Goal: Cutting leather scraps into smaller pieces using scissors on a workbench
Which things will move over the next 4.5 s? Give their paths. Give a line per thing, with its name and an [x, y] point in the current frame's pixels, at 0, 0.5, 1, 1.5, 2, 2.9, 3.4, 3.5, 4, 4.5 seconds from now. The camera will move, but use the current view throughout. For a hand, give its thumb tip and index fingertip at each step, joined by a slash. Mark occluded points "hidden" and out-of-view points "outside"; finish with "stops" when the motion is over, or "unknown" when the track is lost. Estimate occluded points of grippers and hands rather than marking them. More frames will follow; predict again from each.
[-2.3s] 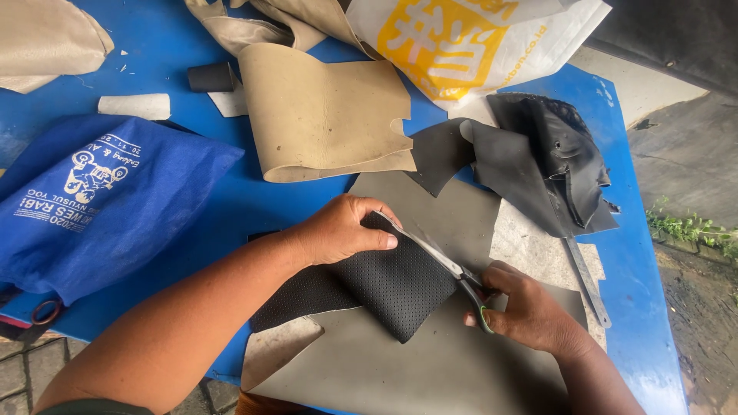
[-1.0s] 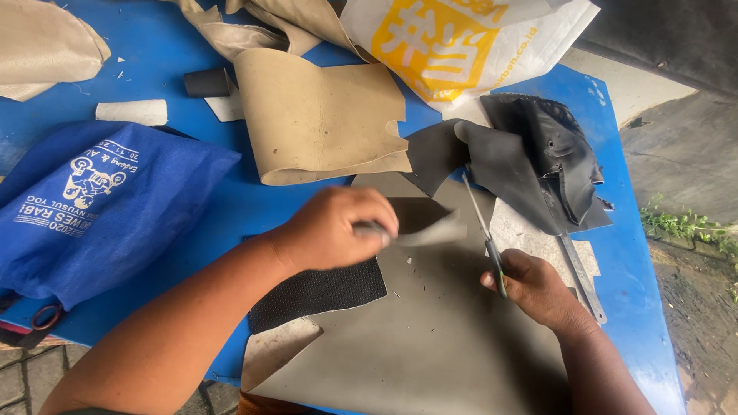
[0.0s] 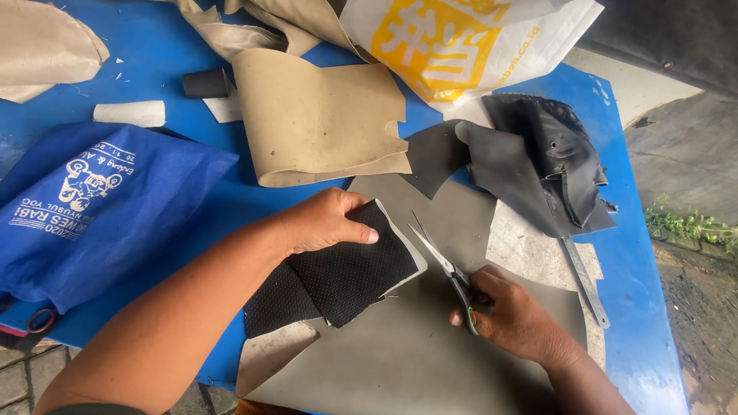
scissors with black and green handles: [451, 272] [449, 277] [443, 277] [441, 275] [442, 276] [432, 277] [440, 276] [433, 275] [438, 272] [445, 274]
black perforated leather piece with white backing: [357, 267] [360, 265] [367, 278] [372, 286] [375, 291] [373, 299] [374, 299] [374, 299] [375, 289] [370, 273]
left hand: [373, 238]/[389, 222] [373, 232]/[385, 220] [390, 242]/[388, 241] [394, 247]/[394, 247] [400, 242]/[377, 250] [404, 249]/[406, 256] [404, 247]/[401, 258] [406, 252]/[405, 259] [399, 234]/[388, 246] [391, 238]/[400, 219]
right hand: [450, 317]/[480, 305] [454, 321]/[491, 315] [448, 322]/[477, 315] [440, 321]/[470, 308] [441, 319]/[474, 312] [431, 324]/[466, 314] [440, 322]/[473, 313] [431, 320]/[470, 315] [441, 312]/[473, 311] [450, 315]/[483, 311]

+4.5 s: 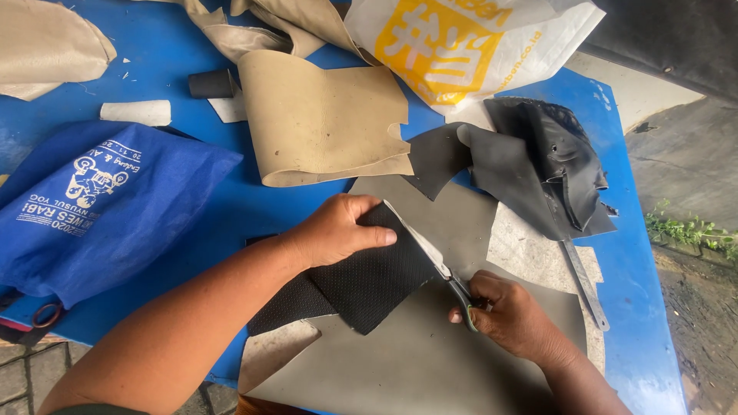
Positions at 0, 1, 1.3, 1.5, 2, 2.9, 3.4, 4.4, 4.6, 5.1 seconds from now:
scissors with black and green handles: [446, 274] [453, 261] [453, 262] [454, 261] [455, 261] [446, 275] [444, 276] [436, 277] stops
black perforated leather piece with white backing: [371, 272] [369, 283] [370, 291] [359, 282] [363, 271] [370, 269] [379, 271] [386, 293] [387, 296] [389, 301]
left hand: [393, 238]/[402, 219] [348, 230]/[358, 223] [363, 260]/[359, 225] [358, 241]/[358, 222] [356, 223]/[357, 222] [368, 228]/[363, 230] [369, 231]/[381, 225] [384, 252]/[382, 254] [385, 254]/[383, 256] [388, 261]/[394, 259]
right hand: [450, 315]/[483, 312] [456, 303]/[483, 302] [457, 303]/[484, 303] [457, 306]/[477, 298] [456, 304]/[485, 302] [445, 321]/[472, 308] [447, 321]/[484, 312] [440, 322]/[474, 313] stops

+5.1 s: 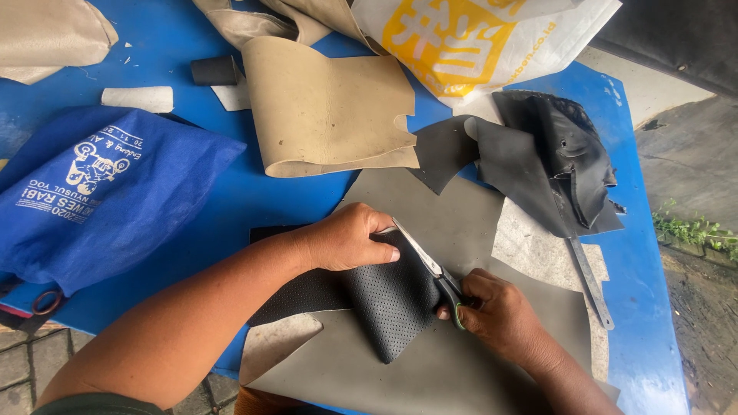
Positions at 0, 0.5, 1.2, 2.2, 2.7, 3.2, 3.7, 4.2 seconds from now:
scissors with black and green handles: [438, 273] [439, 275] [491, 242] [458, 270] [456, 273] [451, 269] stops
black perforated leather piece with white backing: [392, 295] [391, 296] [421, 245] [378, 259] [372, 261] [376, 266] [380, 280] [385, 287]
left hand: [392, 255]/[398, 253] [391, 255]/[405, 250] [394, 238]/[405, 234] [391, 224]/[399, 215] [386, 233]/[404, 212] [390, 236]/[409, 221] [397, 251]/[416, 238] [414, 246]/[420, 247]
right hand: [441, 314]/[477, 309] [443, 316]/[478, 310] [473, 283]/[483, 290] [453, 314]/[488, 312] [461, 315]/[501, 312] [454, 312]/[491, 311] [452, 310]/[488, 310] [446, 309]/[480, 306]

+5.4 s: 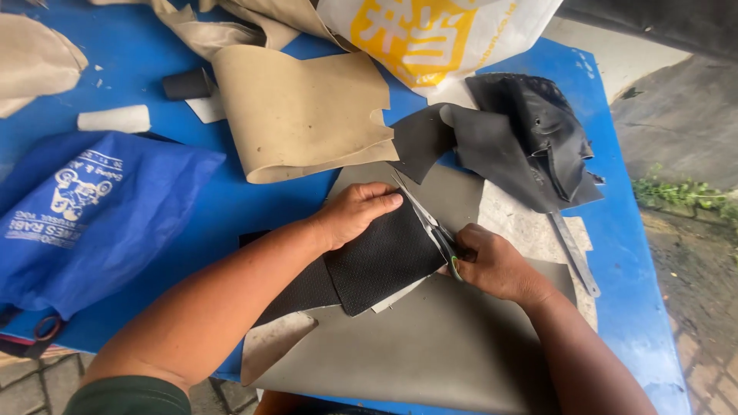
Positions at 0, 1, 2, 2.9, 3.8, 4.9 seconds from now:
scissors with black and green handles: [435, 226] [437, 225] [449, 213] [468, 195] [462, 211] [459, 229]
black perforated leather piece with white backing: [385, 256] [382, 255] [392, 255] [391, 252] [365, 273] [372, 264]
left hand: [399, 198]/[407, 198] [392, 200]/[402, 201] [380, 251]/[392, 230] [384, 228]/[423, 206] [389, 214]/[388, 214] [390, 194]/[395, 185]
right hand: [449, 268]/[463, 258] [450, 262]/[468, 259] [454, 252]/[471, 247] [457, 230]/[464, 229] [462, 253]/[480, 250] [469, 267]/[486, 263]

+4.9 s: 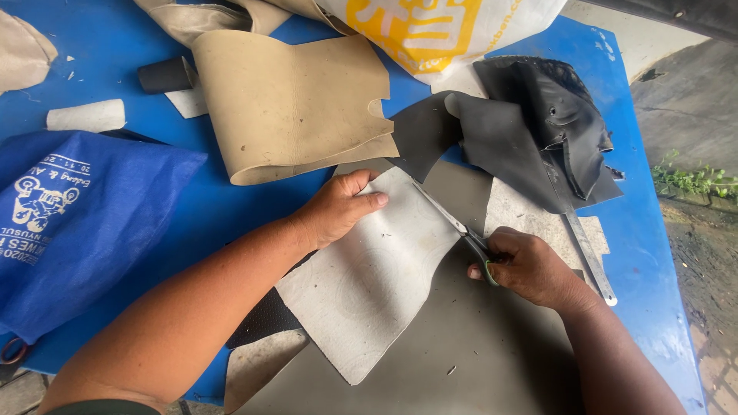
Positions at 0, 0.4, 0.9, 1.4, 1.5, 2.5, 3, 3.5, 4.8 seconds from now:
scissors with black and green handles: [464, 231] [455, 233] [451, 231] [445, 240] [447, 241] [447, 241] [444, 239] [444, 240] [461, 243]
black perforated leather piece with white backing: [369, 271] [366, 274] [363, 283] [355, 292] stops
left hand: [388, 195]/[393, 185] [390, 197]/[396, 187] [397, 211]/[406, 205] [405, 223]/[407, 215] [404, 222]/[406, 215] [412, 216]/[416, 215] [410, 217]/[416, 215] [405, 218]/[410, 217] [397, 225]/[397, 213]
right hand: [474, 272]/[492, 267] [461, 279]/[483, 269] [460, 277]/[483, 267] [454, 289]/[476, 274] [452, 290]/[475, 275] [453, 289]/[474, 273] [454, 280]/[474, 269] [460, 286]/[475, 270] [476, 282]/[495, 274]

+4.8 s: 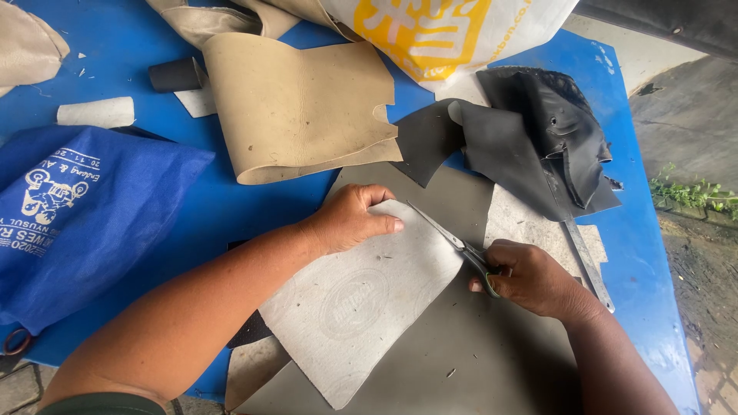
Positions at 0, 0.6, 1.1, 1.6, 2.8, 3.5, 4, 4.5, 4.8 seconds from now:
scissors with black and green handles: [462, 247] [455, 248] [453, 245] [450, 243] [470, 250] [495, 220] [482, 246] [517, 210] [487, 244]
black perforated leather piece with white backing: [357, 297] [357, 300] [357, 302] [357, 301] [363, 290] [376, 302] [431, 293] [443, 270] [438, 281]
left hand: [400, 227]/[400, 215] [402, 228]/[403, 216] [397, 231]/[399, 219] [397, 231]/[401, 220] [389, 217]/[397, 211] [380, 272]/[375, 239] [427, 255]/[437, 201] [407, 248]/[392, 251] [441, 282]/[438, 241]
right hand: [476, 286]/[495, 278] [465, 294]/[483, 282] [465, 290]/[482, 277] [462, 283]/[482, 274] [483, 292]/[497, 284] [487, 267]/[493, 259] [468, 281]/[472, 268] [478, 255]/[478, 245] [462, 274]/[474, 247]

